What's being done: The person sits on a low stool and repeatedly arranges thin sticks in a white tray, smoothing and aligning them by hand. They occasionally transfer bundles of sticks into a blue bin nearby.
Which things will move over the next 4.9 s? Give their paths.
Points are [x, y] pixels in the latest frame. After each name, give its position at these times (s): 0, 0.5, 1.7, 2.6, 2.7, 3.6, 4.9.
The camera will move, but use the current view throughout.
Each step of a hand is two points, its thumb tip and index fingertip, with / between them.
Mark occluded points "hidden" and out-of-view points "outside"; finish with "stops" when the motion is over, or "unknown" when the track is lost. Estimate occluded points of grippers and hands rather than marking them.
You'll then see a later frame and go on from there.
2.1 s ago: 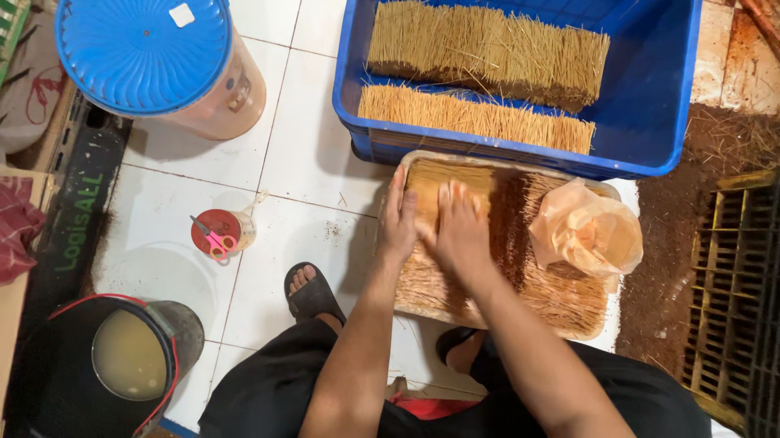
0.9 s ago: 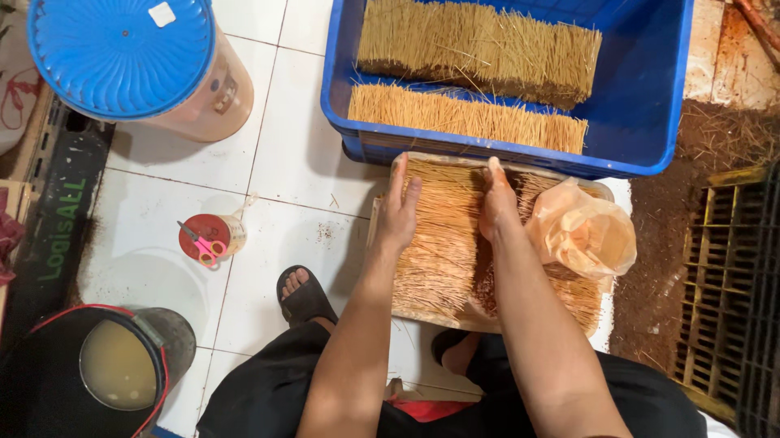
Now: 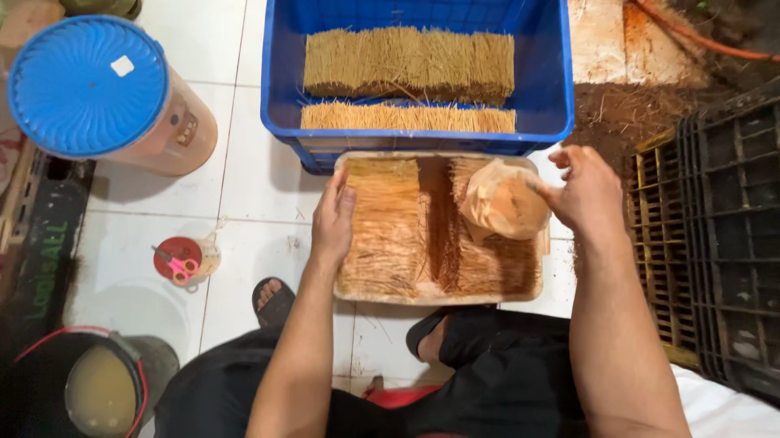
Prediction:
left hand: [351, 188]/[341, 168] [361, 196]/[348, 176] [338, 163]/[339, 152] [349, 170]/[344, 154] [345, 170]/[345, 156] [351, 219]/[342, 204] [337, 247]/[328, 231]
right hand: [531, 182]/[552, 166] [501, 203]/[500, 198] [406, 161]/[419, 166] [433, 160]/[434, 160] [431, 160]/[426, 163] [434, 206]/[429, 214] [414, 237]/[438, 217]

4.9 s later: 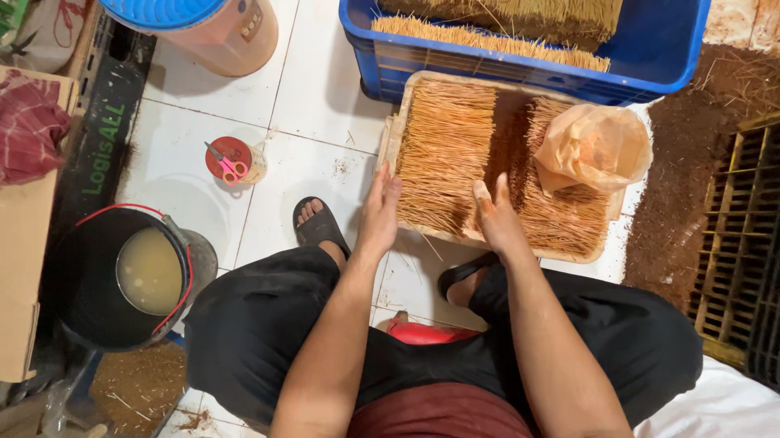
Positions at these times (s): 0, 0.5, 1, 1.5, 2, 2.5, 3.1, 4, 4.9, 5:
left hand: [396, 178]/[386, 162] [423, 255]/[422, 242] [431, 253]/[427, 238] [432, 252]/[430, 230] [435, 256]/[433, 230] [439, 243]/[438, 224] [399, 152]/[395, 136] [399, 146]/[398, 131] stops
right hand: [475, 184]/[503, 168] [426, 220]/[429, 212] [433, 213]/[432, 197] [436, 210]/[428, 189] [440, 196]/[428, 181] [440, 192]/[441, 189] [436, 178]/[447, 161] [423, 199]/[432, 163] [428, 208]/[438, 167] [429, 208]/[441, 176]

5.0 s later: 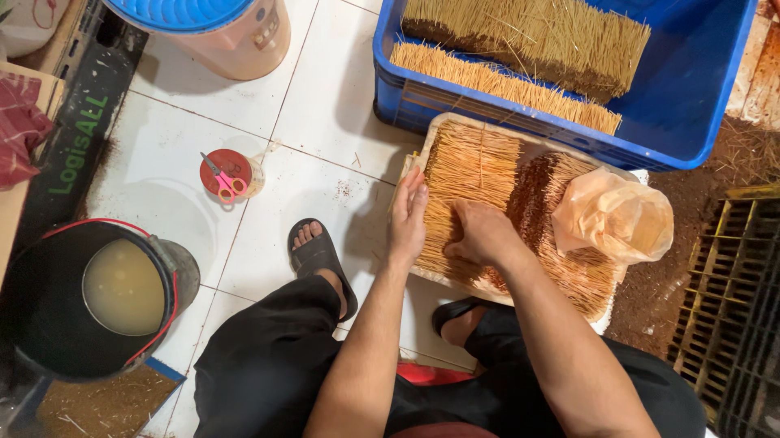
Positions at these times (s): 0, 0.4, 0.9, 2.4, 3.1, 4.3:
right hand: [447, 252]/[459, 219] [459, 240]/[460, 203] [457, 245]/[461, 204] [450, 243]/[460, 206] [441, 246]/[460, 202] [449, 248]/[456, 200]

